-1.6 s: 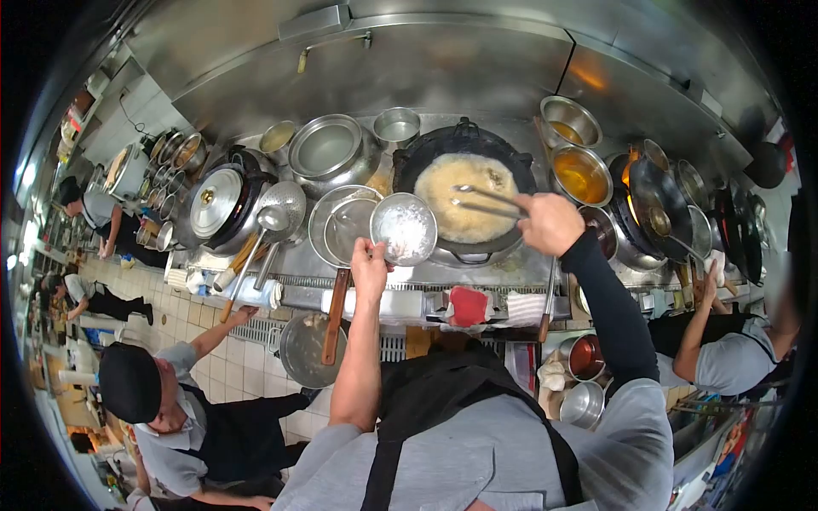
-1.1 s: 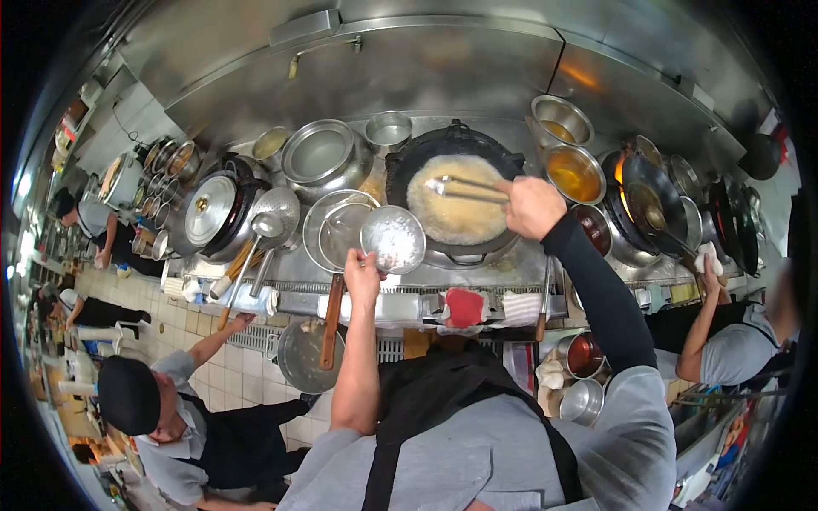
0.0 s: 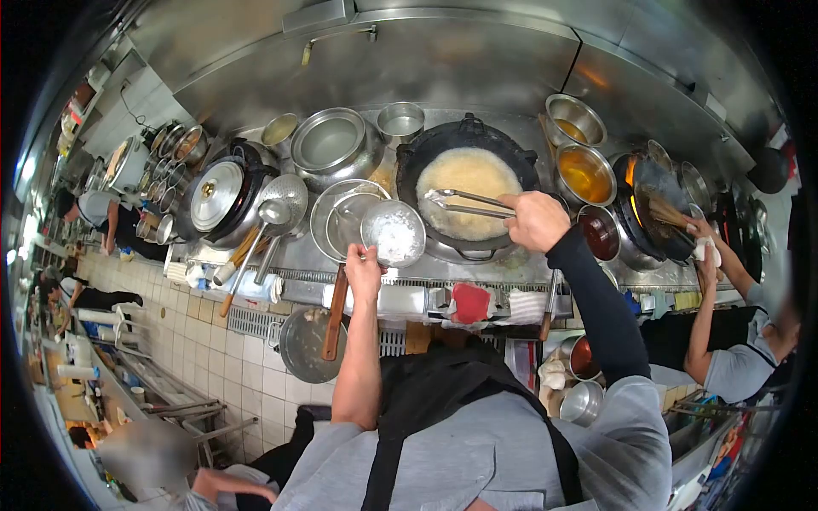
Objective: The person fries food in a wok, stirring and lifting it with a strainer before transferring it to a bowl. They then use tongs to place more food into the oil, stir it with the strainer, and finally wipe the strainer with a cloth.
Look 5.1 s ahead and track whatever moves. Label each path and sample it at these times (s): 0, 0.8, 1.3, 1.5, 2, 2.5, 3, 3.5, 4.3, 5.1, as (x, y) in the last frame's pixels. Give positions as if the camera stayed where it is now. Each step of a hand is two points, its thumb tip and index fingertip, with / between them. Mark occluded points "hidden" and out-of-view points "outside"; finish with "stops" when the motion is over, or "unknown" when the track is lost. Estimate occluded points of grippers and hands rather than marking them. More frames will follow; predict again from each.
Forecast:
small steel bowl with white starch residue: (392, 233) (395, 238) (389, 283) (417, 294) (546, 328) (557, 507) outside outside hidden hidden
metal tongs: (472, 202) (468, 210) (552, 272) (524, 284) (517, 293) stops
left hand: (373, 245)/(369, 253) (375, 251)/(371, 259) (363, 303)/(360, 309) (385, 311)/(380, 316) (498, 320)/(492, 322) (546, 478)/(547, 471) outside (461, 314)/(458, 315) (468, 355)/(469, 354) (470, 375)/(468, 373)
right hand: (514, 221)/(507, 205) (513, 229)/(506, 212) (560, 291)/(570, 280) (535, 302)/(549, 293) (543, 381)/(550, 364) (551, 491)/(568, 480) outside (530, 485)/(540, 474) (484, 399)/(484, 390) (467, 356)/(462, 353)

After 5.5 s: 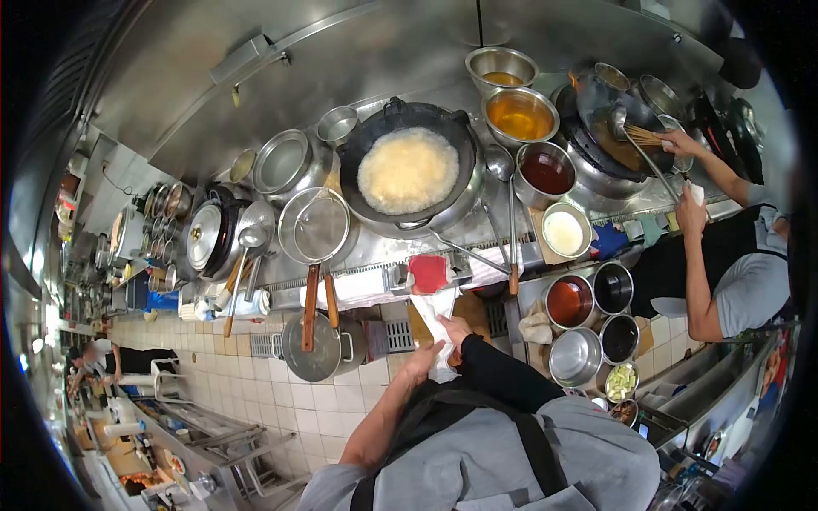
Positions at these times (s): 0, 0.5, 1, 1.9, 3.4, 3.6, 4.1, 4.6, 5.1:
white towel: (437, 322) (432, 332) (437, 334) (448, 322) (442, 298) stops
left hand: (444, 341)/(447, 345) (422, 375)/(426, 372) (364, 391)/(365, 393) (359, 454)/(358, 455) (374, 398)/(375, 397) (380, 394)/(380, 393) (359, 392)/(358, 392) (361, 421)/(362, 420) (299, 332)/(312, 332)
right hand: (437, 319)/(438, 326) (428, 353)/(428, 342) (434, 369)/(434, 360) (447, 360)/(462, 363) (503, 294)/(499, 297) (501, 296)/(499, 297) (472, 323)/(474, 327) (415, 320)/(414, 322) (330, 317)/(331, 320)

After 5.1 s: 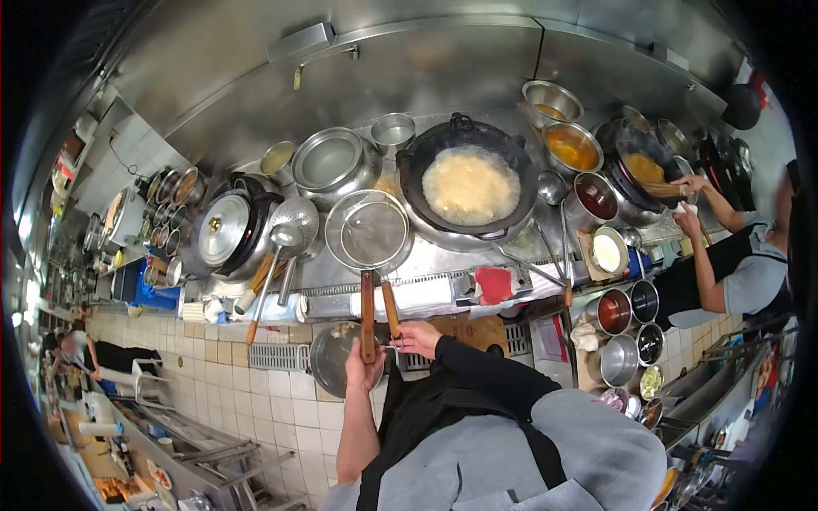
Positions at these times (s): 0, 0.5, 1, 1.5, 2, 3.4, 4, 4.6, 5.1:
small mesh strainer with light wooden handle: (373, 234) (417, 172) (517, 166) (472, 172) (464, 148) (474, 131) (377, 159) (522, 141) (483, 177)
left hand: (356, 342)/(370, 343) (371, 321)/(374, 325) (358, 357)/(369, 361) (402, 411)/(395, 406) (408, 410)/(405, 409) (401, 413)/(400, 412) (406, 430)/(402, 429) (398, 420)/(395, 422) (391, 402)/(391, 407)
right hand: (398, 326)/(394, 329) (460, 294)/(460, 291) (549, 245)/(553, 242) (537, 235)/(538, 239) (543, 235)/(541, 227) (529, 223)/(530, 210) (422, 205)/(422, 187) (563, 227)/(570, 208) (532, 241)/(528, 239)

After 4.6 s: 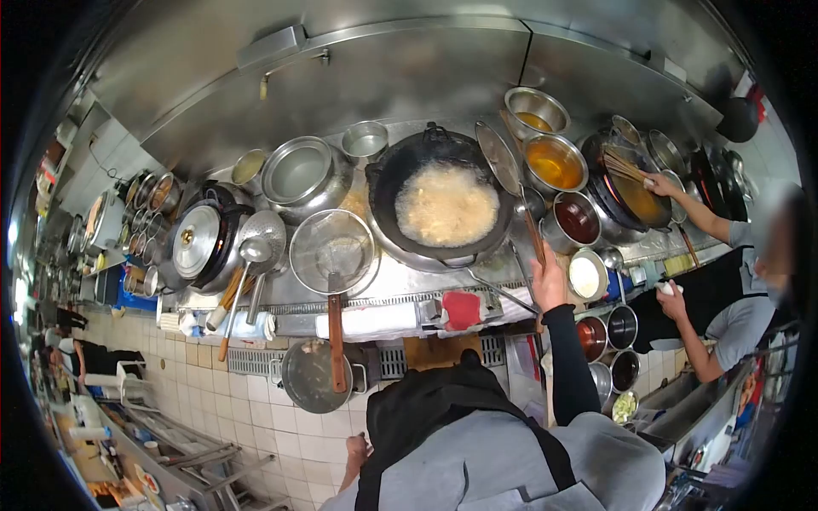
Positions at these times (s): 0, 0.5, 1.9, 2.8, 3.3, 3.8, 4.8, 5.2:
small mesh strainer with light wooden handle: (498, 158) (459, 195) (460, 190) (461, 165) (471, 189) (447, 161) (361, 153) (450, 177)
left hand: (368, 436)/(364, 437) (359, 419)/(360, 424) (377, 440)/(372, 435) (370, 428)/(369, 432) (374, 432)/(372, 436) (379, 443)/(372, 438) (378, 456)/(371, 448) (358, 426)/(352, 427)
right hand: (534, 261)/(544, 240) (501, 272)/(497, 269) (488, 272)/(488, 270) (513, 271)/(517, 247) (485, 274)/(486, 271) (502, 270)/(504, 250) (437, 275)/(440, 244) (514, 308)/(519, 276)

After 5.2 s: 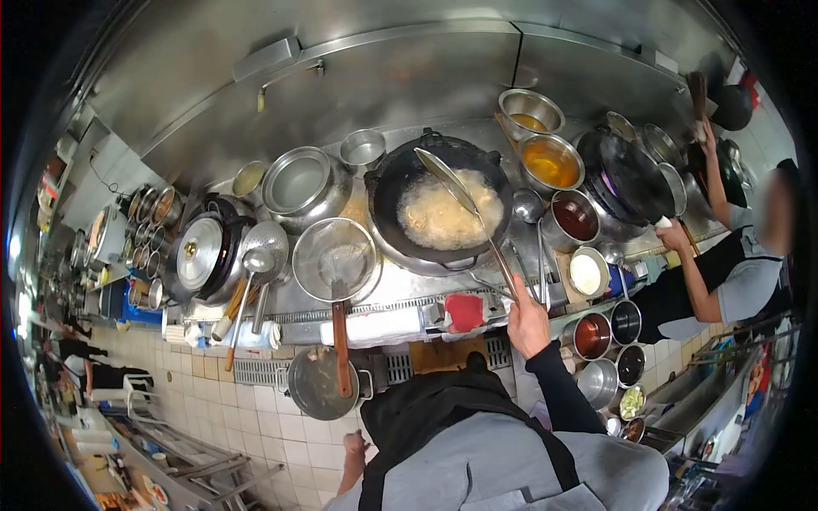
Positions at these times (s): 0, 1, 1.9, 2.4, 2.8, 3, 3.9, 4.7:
small mesh strainer with light wooden handle: (446, 180) (445, 180) (440, 197) (446, 175) (488, 195) (456, 183) (343, 139) (453, 196)
left hand: (365, 432)/(360, 432) (382, 441)/(379, 438) (382, 447)/(376, 435) (380, 429)/(380, 432) (381, 435)/(379, 435) (384, 440)/(381, 441) (380, 441)/(380, 441) (376, 434)/(374, 435)
right hand: (515, 307)/(519, 275) (507, 273)/(509, 246) (500, 278)/(494, 267) (506, 281)/(508, 262) (503, 279)/(504, 271) (488, 261)/(489, 259) (416, 238)/(420, 212) (509, 297)/(514, 273)

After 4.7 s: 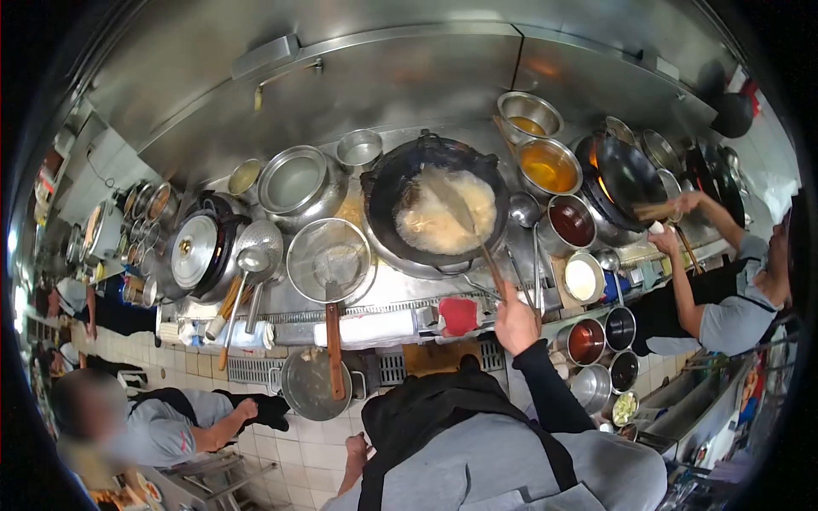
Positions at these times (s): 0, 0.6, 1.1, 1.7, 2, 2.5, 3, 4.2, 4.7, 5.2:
small mesh strainer with light wooden handle: (449, 201) (472, 177) (459, 207) (438, 180) (460, 182) (456, 187) (426, 166) (432, 207) (464, 187) (464, 203)
left hand: (368, 435)/(366, 437) (373, 433)/(369, 429) (378, 441)/(374, 436) (377, 440)/(374, 438) (370, 428)/(371, 430) (378, 445)/(375, 441) (374, 438)/(373, 439) (372, 447)/(375, 452) (352, 411)/(355, 412) (380, 449)/(376, 447)
right hand: (503, 304)/(508, 279) (518, 278)/(521, 258) (503, 285)/(502, 282) (505, 290)/(508, 267) (509, 286)/(514, 263) (482, 270)/(483, 268) (492, 275)/(493, 252) (492, 308)/(496, 280) (513, 290)/(518, 262) (498, 290)/(501, 271)

